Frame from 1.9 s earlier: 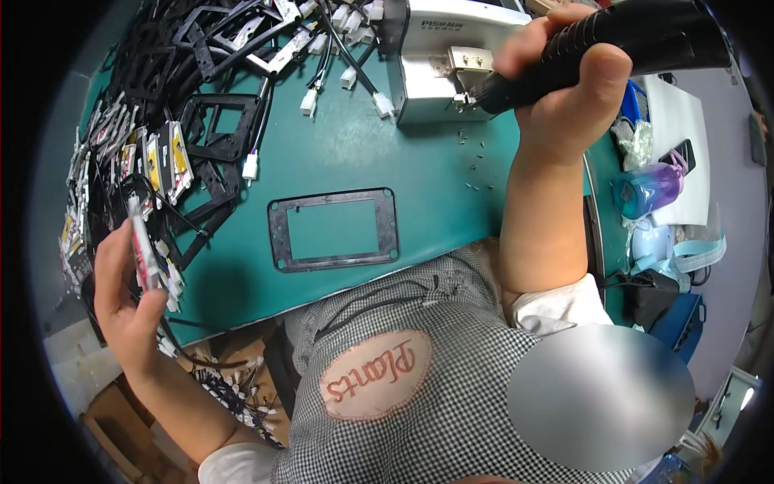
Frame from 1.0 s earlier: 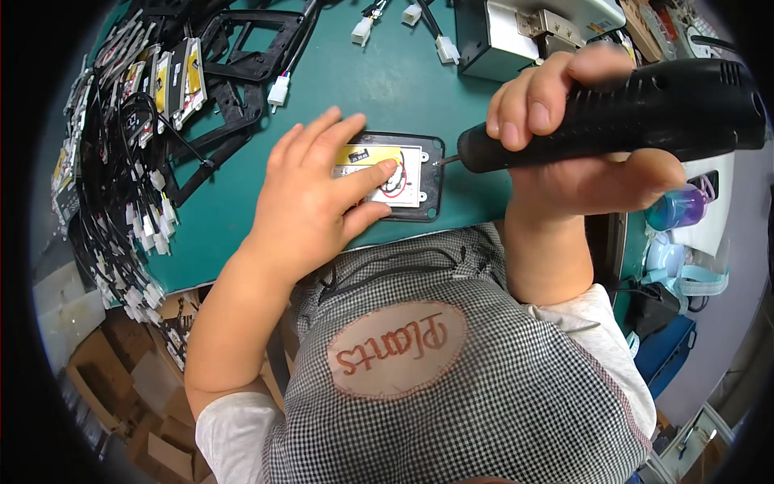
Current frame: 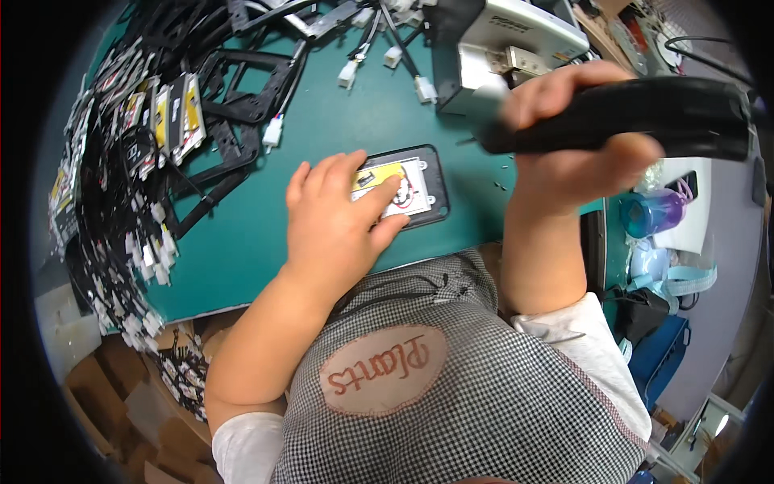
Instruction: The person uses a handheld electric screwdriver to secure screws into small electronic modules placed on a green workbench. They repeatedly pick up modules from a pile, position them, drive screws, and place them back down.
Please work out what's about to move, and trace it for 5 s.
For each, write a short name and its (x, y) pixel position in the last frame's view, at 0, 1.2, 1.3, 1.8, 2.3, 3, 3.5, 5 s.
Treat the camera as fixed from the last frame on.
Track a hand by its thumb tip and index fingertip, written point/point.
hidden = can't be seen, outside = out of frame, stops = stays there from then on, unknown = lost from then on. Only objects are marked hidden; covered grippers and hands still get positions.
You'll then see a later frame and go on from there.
black electric screwdriver: (611, 117) (594, 164) (584, 167) (567, 170) (664, 119) (606, 131) (414, 186) (551, 79)
black plastic frame: (389, 191) (389, 191) (389, 191) (389, 191) (389, 191) (389, 191) (366, 196) hidden
white and yellow wired module: (387, 190) (386, 189) (387, 190) (388, 191) (385, 192) (386, 195) (364, 190) hidden
left hand: (395, 222)/(393, 182) (389, 222)/(388, 184) (389, 221)/(390, 182) (394, 222)/(392, 183) (388, 222)/(389, 184) (358, 228)/(367, 180) (341, 228)/(340, 173) unknown
right hand: (668, 188)/(569, 65) (629, 254)/(539, 121) (620, 252)/(528, 123) (548, 274)/(475, 137) (719, 195)/(665, 82) (704, 226)/(602, 67) (510, 289)/(346, 152) (646, 127)/(507, 50)

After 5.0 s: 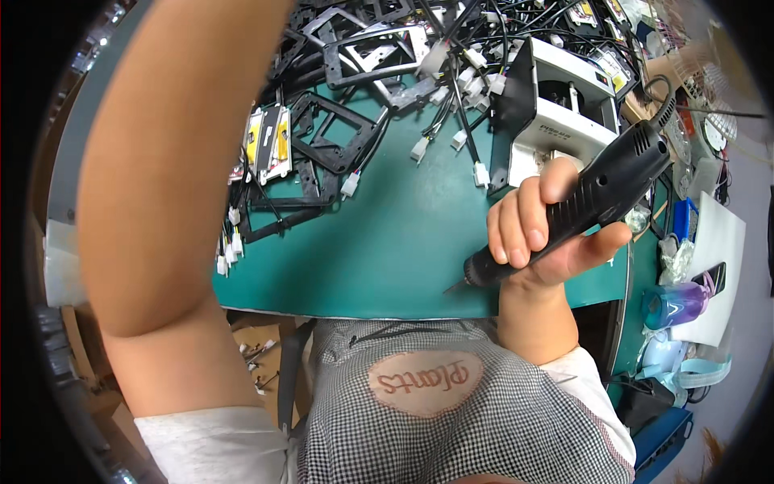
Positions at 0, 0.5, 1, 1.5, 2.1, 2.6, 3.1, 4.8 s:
black electric screwdriver: (578, 206) (583, 200) (566, 196) (559, 200) (558, 195) (561, 187) (555, 192) (683, 238)
black plastic frame: (376, 56) (369, 46) (388, 228) (398, 248) (415, 256) stops
white and yellow wired module: hidden hidden hidden hidden hidden hidden (202, 135) (81, 208)
left hand: outside (329, 52)/(340, 33) (370, 188)/(365, 185) (358, 234)/(351, 211) (382, 286)/(381, 238) (192, 98)/(177, 69) (239, 138)/(222, 120) (85, 219)/(70, 171)
right hand: (637, 239)/(555, 186) (639, 241)/(551, 182) (636, 205)/(556, 163) (641, 205)/(560, 158) (626, 202)/(552, 160) (624, 201)/(550, 163) (618, 208)/(547, 171) (722, 304)/(708, 202)

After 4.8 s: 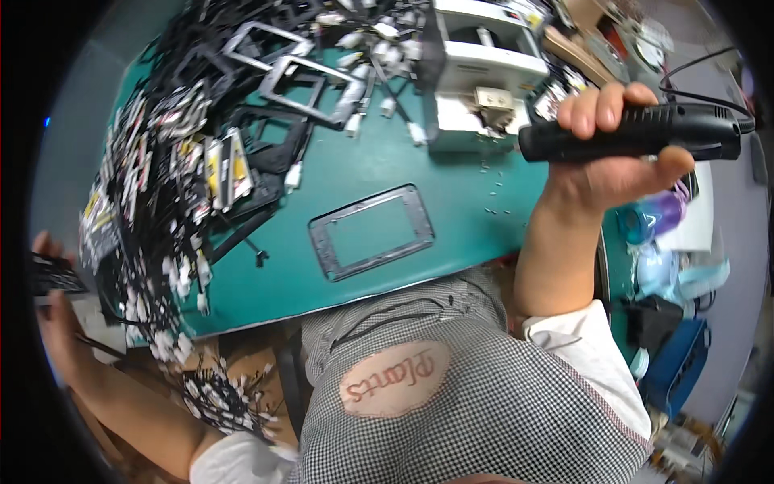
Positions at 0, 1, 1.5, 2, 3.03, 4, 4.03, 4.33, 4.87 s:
black electric screwdriver: (629, 133) (613, 115) (598, 107) (524, 171) (469, 134) (570, 109) (563, 119) (518, 171) (506, 189)
white and yellow wired module: (54, 276) (223, 240) (240, 242) (372, 231) (378, 228) (393, 219) stops
right hand: (695, 188)/(642, 90) (653, 147)/(591, 75) (665, 136)/(586, 69) (630, 223)/(510, 127) (473, 176)/(421, 124) (656, 140)/(565, 66) (651, 158)/(554, 79) (567, 246)/(474, 147) (482, 240)/(450, 168)

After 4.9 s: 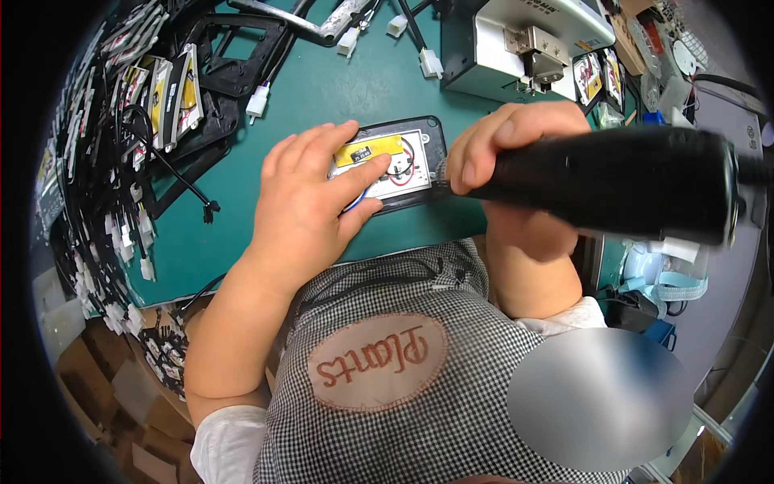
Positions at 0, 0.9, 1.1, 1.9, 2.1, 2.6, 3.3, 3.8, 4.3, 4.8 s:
black electric screwdriver: (599, 179) (656, 122) (613, 171) (386, 230) (406, 236) (583, 100) (630, 68) (602, 47) (588, 54) (561, 50)
black plastic frame: (385, 166) (385, 166) (381, 171) (355, 167) (352, 169) (354, 168) hidden hidden hidden hidden
white and yellow wired module: (381, 167) (382, 166) (377, 170) (338, 174) (336, 177) (346, 169) hidden hidden hidden hidden
black plastic frame: (302, 12) (302, 12) (302, 12) (302, 12) (302, 12) (302, 12) (302, 12) (260, 21) (268, 97) (307, 203)
left hand: (362, 206)/(381, 161) (361, 211)/(375, 158) (336, 211)/(345, 153) (334, 204)/(329, 159) (331, 210)/(330, 153) (316, 208)/(324, 149) unknown
right hand: (558, 247)/(504, 118) (725, 224)/(659, 69) (695, 295)/(648, 100) (381, 367)/(314, 157) (381, 359)/(304, 184) (651, 226)/(489, 52) (702, 161)/(599, 49) (682, 115)/(557, 6) (676, 98)/(569, 2) (677, 88)/outside

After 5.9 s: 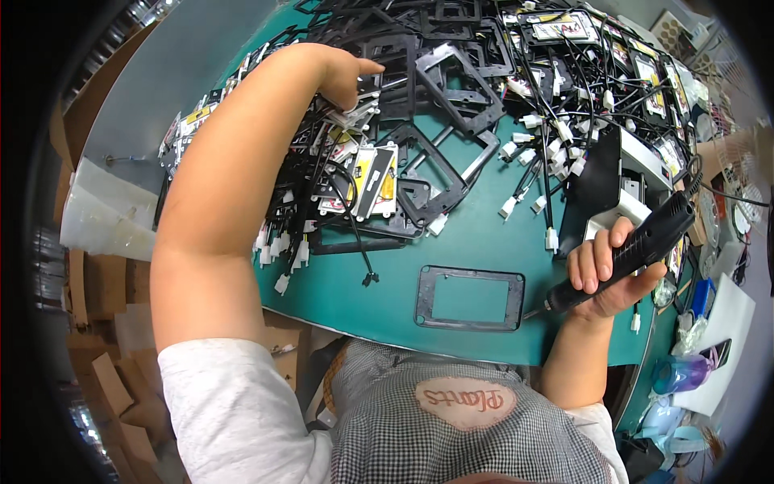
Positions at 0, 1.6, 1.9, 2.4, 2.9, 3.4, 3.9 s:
black electric screwdriver: (626, 257) (661, 297) (666, 328) (662, 336) (651, 373) (659, 315) (637, 290)
black plastic frame: (470, 299) (470, 299) (470, 299) (478, 295) (497, 293) (455, 249) (474, 274)
white and yellow wired module: (360, 97) (108, 165) (464, 302) (478, 294) (494, 292) (454, 249) (478, 277)
left hand: (337, 107)/(376, 70) (55, 253)/(58, 165) (447, 336)/(445, 294) (449, 319)/(466, 298) (458, 313)/(476, 293) (401, 262)/(435, 244) (563, 349)/(584, 291)
right hand: (668, 273)/(619, 237) (704, 314)/(666, 262) (709, 356)/(682, 295) (698, 373)/(681, 306) (654, 421)/(663, 343) (672, 295)/(669, 287) (649, 294)/(668, 278)

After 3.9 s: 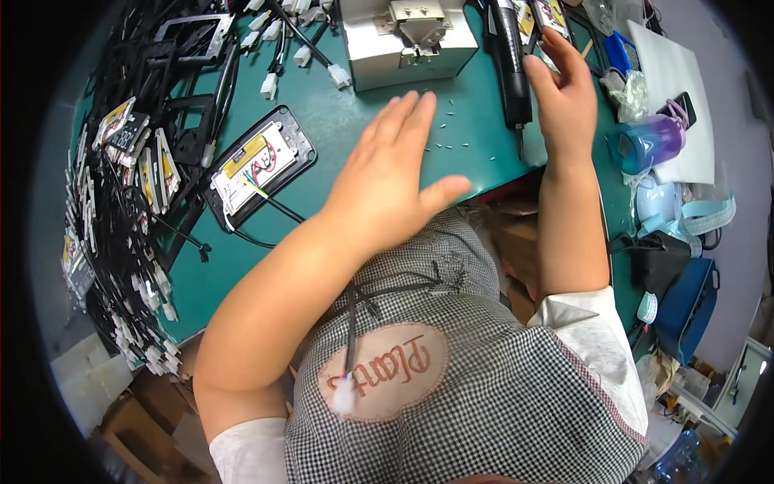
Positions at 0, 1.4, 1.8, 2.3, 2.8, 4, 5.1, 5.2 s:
black electric screwdriver: (509, 63) (509, 63) (509, 63) (509, 63) (509, 63) outside outside outside
black plastic frame: (260, 167) (260, 167) (260, 167) (257, 175) (284, 177) (336, 177) stops
white and yellow wired module: (254, 167) (254, 167) (254, 167) (263, 171) (279, 179) (331, 179) stops
bunch of small screws: (449, 128) (484, 236) outside hidden hidden hidden hidden hidden
left hand: (450, 181)/(422, 98) (416, 211)/(426, 144) (379, 213)/(364, 145) (340, 217)/(326, 154) (254, 238)/(246, 190) (329, 231)/(310, 178) stops
right hand: (530, 59)/(547, 32) (485, 211)/(476, 224) outside outside (509, 52)/(526, 29) (670, 78)/outside (695, 54)/outside unknown

